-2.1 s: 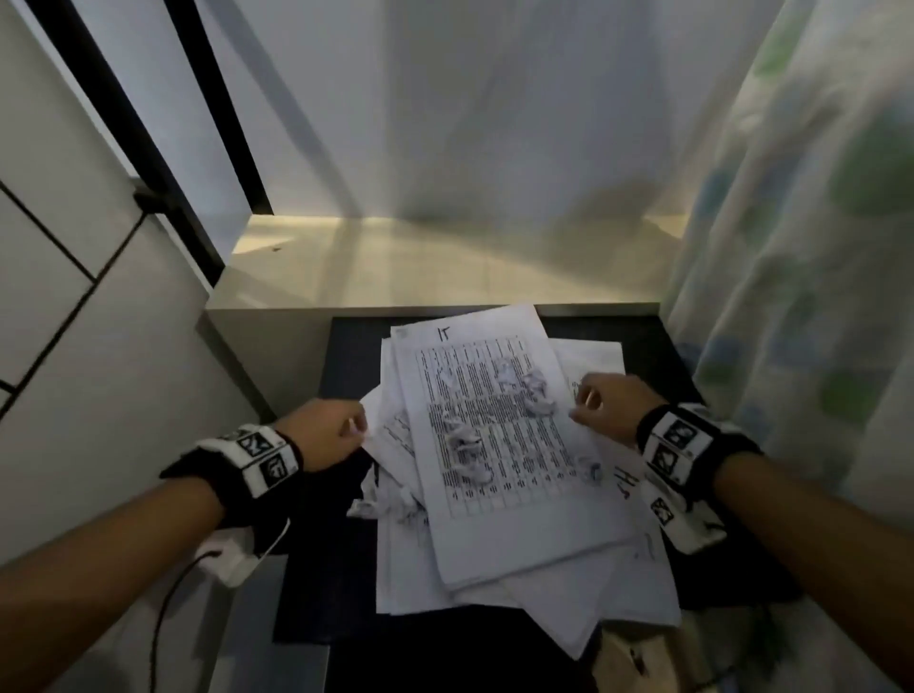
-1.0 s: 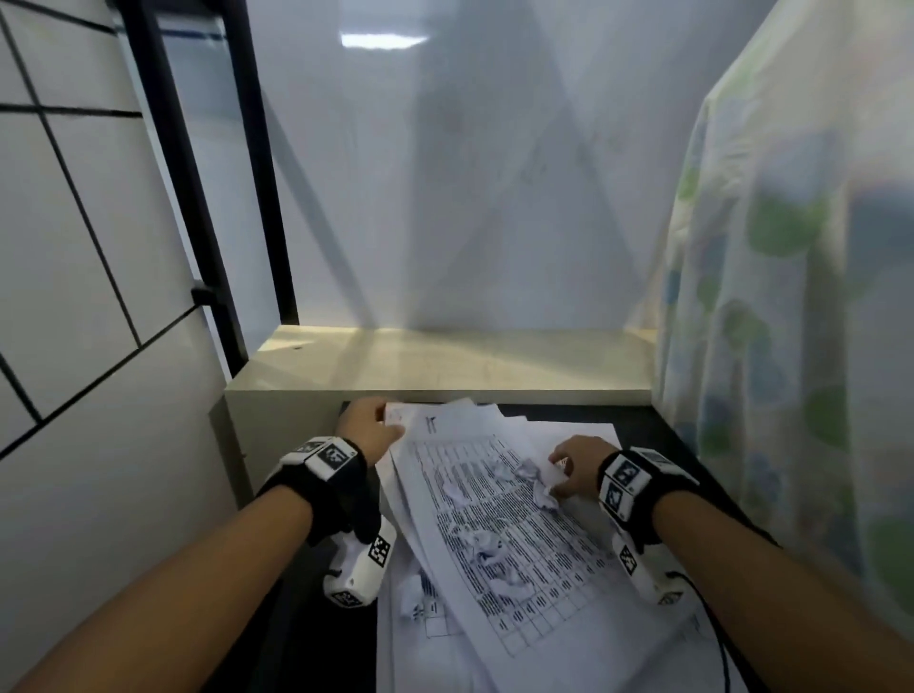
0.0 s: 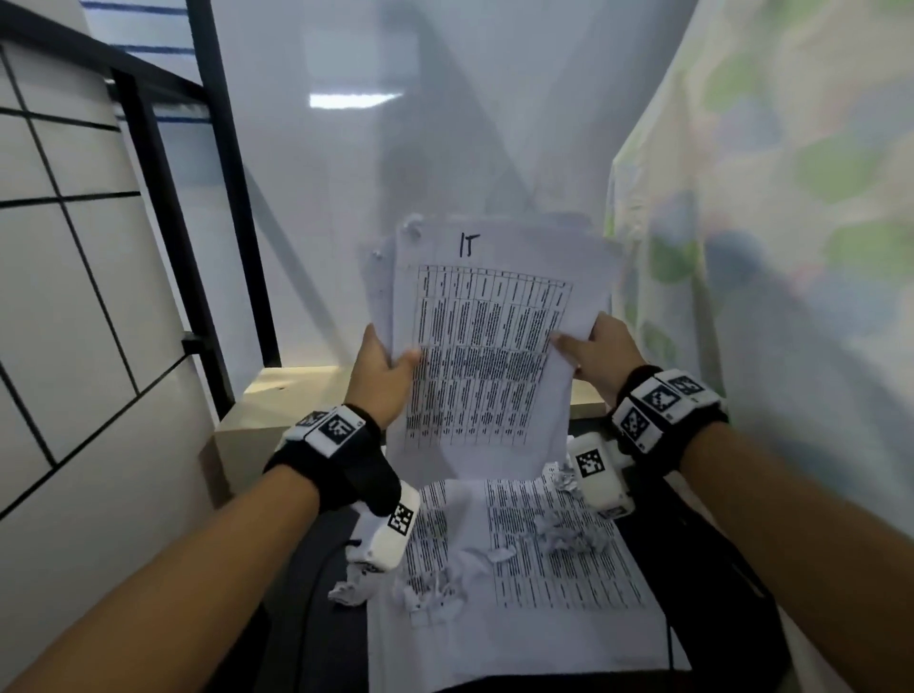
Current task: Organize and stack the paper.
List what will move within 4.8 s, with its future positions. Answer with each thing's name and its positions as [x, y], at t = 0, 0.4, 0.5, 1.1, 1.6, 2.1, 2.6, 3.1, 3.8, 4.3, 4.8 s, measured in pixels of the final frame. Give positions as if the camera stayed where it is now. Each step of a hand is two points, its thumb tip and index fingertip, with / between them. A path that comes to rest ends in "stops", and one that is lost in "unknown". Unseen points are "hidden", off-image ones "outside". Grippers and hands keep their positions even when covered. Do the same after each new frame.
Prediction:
stack of printed paper sheets: [486, 350] [474, 403] [475, 393] [482, 381] [567, 352] [581, 360] [584, 354] [543, 331] [519, 354] [516, 374] [500, 386]
left hand: [415, 342]/[395, 326] [400, 396]/[396, 355] [399, 383]/[391, 339] [406, 382]/[393, 365] [478, 514]/[452, 501] [476, 521]/[453, 505] [458, 486]/[445, 480] [438, 387]/[445, 379] [447, 349]/[427, 353] [433, 359]/[413, 321] [424, 444]/[410, 437]
right hand: [551, 334]/[553, 319] [533, 390]/[539, 364] [533, 375]/[542, 353] [539, 369]/[542, 365] [632, 348]/[639, 341] [647, 355]/[655, 339] [651, 350]/[658, 338] [601, 333]/[603, 328] [576, 347]/[583, 337] [570, 352]/[582, 330] [553, 390]/[555, 398]

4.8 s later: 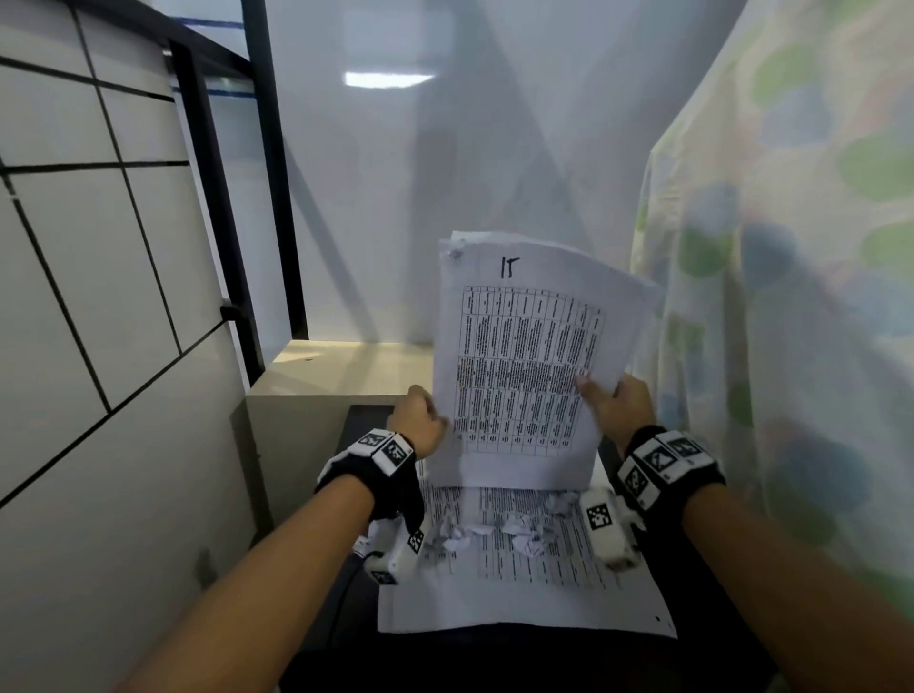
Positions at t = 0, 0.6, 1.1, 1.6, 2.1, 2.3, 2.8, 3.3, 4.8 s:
stack of printed paper sheets: [523, 367] [573, 392] [530, 451] [501, 447] [513, 394] [534, 355] [539, 285] [532, 348] [510, 339]
left hand: [446, 417]/[432, 410] [454, 481]/[400, 444] [425, 456]/[395, 453] [430, 450]/[418, 470] [456, 410]/[433, 388] [465, 381]/[447, 353] [466, 331]/[429, 286] [459, 298]/[439, 280] [447, 318]/[421, 296]
right hand: [575, 375]/[575, 382] [622, 397]/[643, 403] [588, 448]/[597, 443] [559, 441]/[565, 444] [546, 401]/[569, 405] [569, 361]/[578, 365] [566, 290]/[606, 283] [571, 299]/[594, 292] [567, 332]/[572, 305]

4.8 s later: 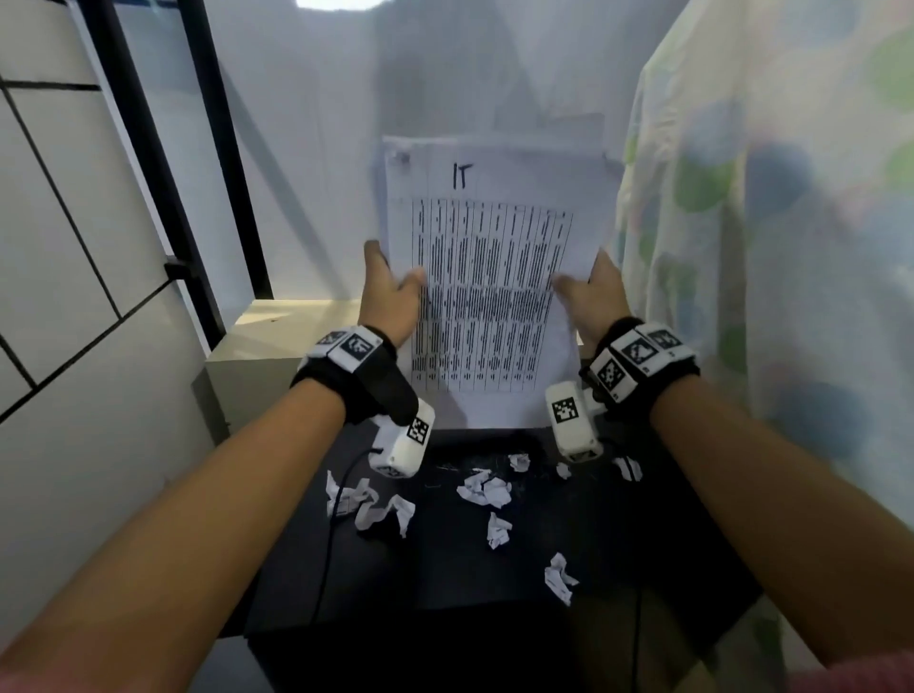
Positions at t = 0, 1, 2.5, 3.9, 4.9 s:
stack of printed paper sheets: [488, 289] [474, 315] [455, 313] [438, 321] [438, 332]
left hand: [418, 266]/[388, 242] [403, 245]/[391, 246] [388, 254]/[360, 226] [366, 253]/[359, 246] [377, 263]/[374, 238]
right hand: [551, 278]/[556, 248] [555, 308]/[543, 302] [523, 308]/[522, 280] [506, 294]/[504, 281] [432, 254]/[428, 136]

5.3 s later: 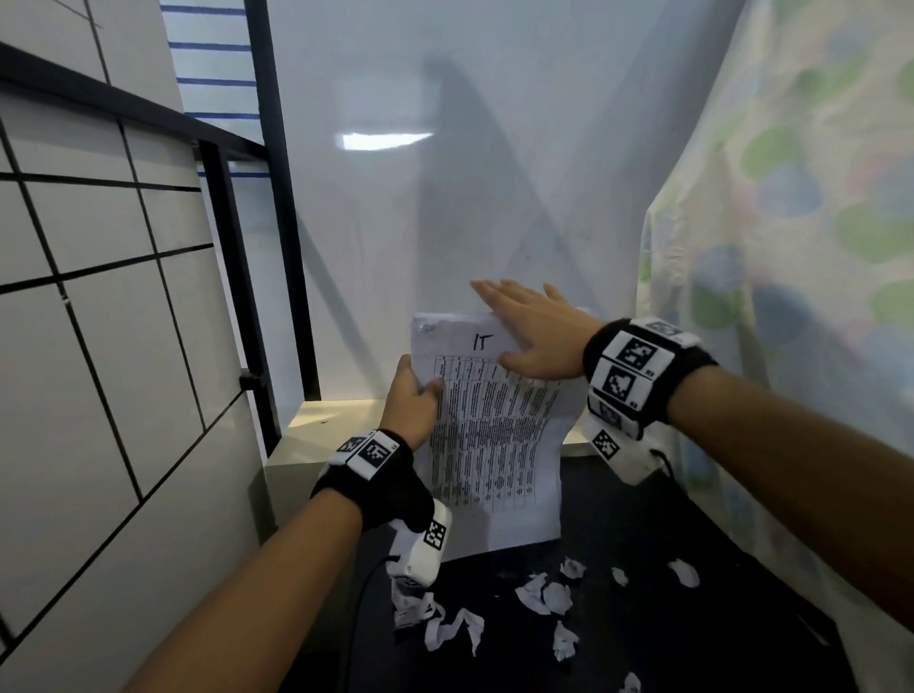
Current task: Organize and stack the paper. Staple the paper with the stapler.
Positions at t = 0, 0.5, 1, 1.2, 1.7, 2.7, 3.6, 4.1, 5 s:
stack of printed paper sheets: [488, 433] [476, 440] [470, 431] [484, 427] [477, 426] [474, 430] [479, 440] [478, 453] [463, 445]
black stapler: hidden hidden hidden hidden hidden hidden [695, 435] [490, 362] [489, 278]
left hand: [436, 376]/[435, 356] [420, 378]/[415, 359] [413, 372]/[407, 349] [419, 367]/[413, 344] [418, 380]/[408, 368] [407, 372]/[395, 362] [410, 378]/[399, 359] [410, 379]/[400, 364] [419, 380]/[415, 352]
right hand: [496, 360]/[474, 279] [449, 358]/[427, 284] [553, 347]/[565, 324] [542, 388]/[540, 363] [530, 405]/[537, 383] [620, 459]/[621, 437] [669, 431]/[678, 425] [441, 370]/[442, 347] [440, 275]/[472, 255]

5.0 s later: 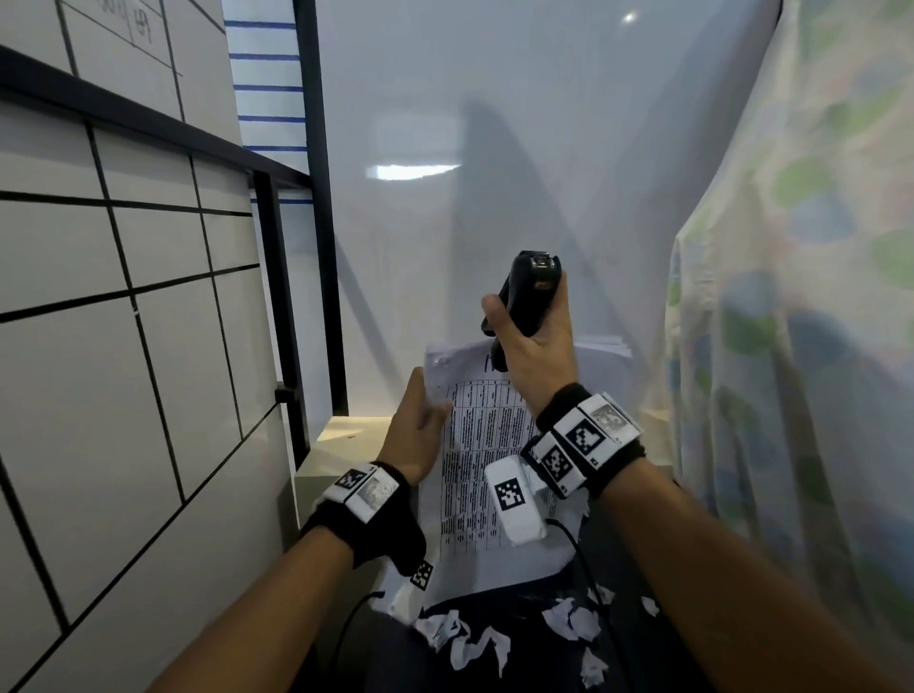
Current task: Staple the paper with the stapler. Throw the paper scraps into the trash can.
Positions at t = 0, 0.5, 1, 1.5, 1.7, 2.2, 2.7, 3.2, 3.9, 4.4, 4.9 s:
stack of printed paper sheets: [493, 460] [500, 467] [508, 488] [518, 487] [517, 485] [521, 473] [523, 418] [507, 396] [522, 407] [502, 450] [436, 494]
black stapler: [524, 297] [523, 309] [552, 317] [562, 316] [563, 314] [656, 308] [745, 522] hidden hidden hidden hidden
elongated crumpled paper scrap: outside outside outside outside outside outside outside outside outside outside [628, 644]
left hand: [451, 395]/[448, 368] [469, 402]/[475, 394] [516, 420]/[498, 405] [498, 399]/[494, 394] [516, 402]/[499, 396] [492, 387]/[498, 373] [461, 348]/[465, 323] [435, 324]/[432, 288] [451, 359]/[441, 348] [430, 513]/[425, 487] [378, 575]/[373, 561]
right hand: [478, 293]/[509, 275] [484, 291]/[497, 295] [509, 311]/[518, 323] [520, 299]/[525, 314] [517, 305]/[523, 317] [626, 268]/[624, 281] [711, 528]/[742, 537] [716, 587]/[769, 565] [635, 492]/[617, 479] [616, 625]/[618, 593] [631, 648]/[617, 650]

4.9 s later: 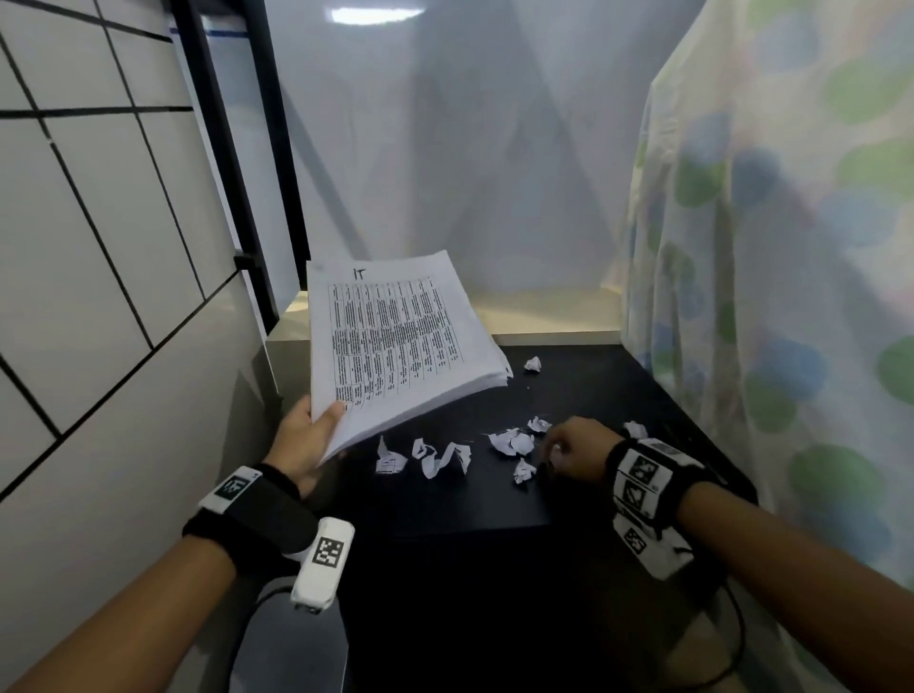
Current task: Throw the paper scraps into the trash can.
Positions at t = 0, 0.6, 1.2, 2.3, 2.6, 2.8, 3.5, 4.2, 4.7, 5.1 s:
stack of printed paper sheets: [394, 343] [381, 375] [406, 440] [443, 431] stops
large crumpled paper scrap: [511, 443] [511, 443] [548, 401] [549, 397] [552, 397] [553, 398] [540, 380] [526, 362] stops
small crumpled paper scrap: [538, 424] [538, 424] [538, 424] [538, 424] [538, 424] [538, 424] [584, 386] [600, 377] stops
crumpled paper scrap: [524, 472] hidden hidden [567, 417] [581, 396] [607, 366] stops
tiny paper scrap: [587, 431] [587, 431] [587, 431] [587, 431] [587, 431] [587, 431] [587, 431] [587, 431] [597, 431] [608, 403]
left hand: [341, 404]/[338, 397] [319, 427]/[318, 414] [339, 480]/[341, 468] [502, 400]/[505, 374] [541, 403]/[546, 382] [544, 403]/[550, 383] [533, 367]/[525, 376] [580, 402]/[564, 396] [538, 383]/[527, 378] [549, 445]/[535, 430]
right hand: [556, 455]/[545, 459] [449, 471]/[420, 448] [552, 429]/[529, 400] [578, 441]/[555, 414] [575, 410]/[570, 399] [596, 372]/[597, 364] [583, 408]/[573, 394] [612, 408]/[607, 402] [596, 427]/[591, 426] [626, 427]/[623, 426]

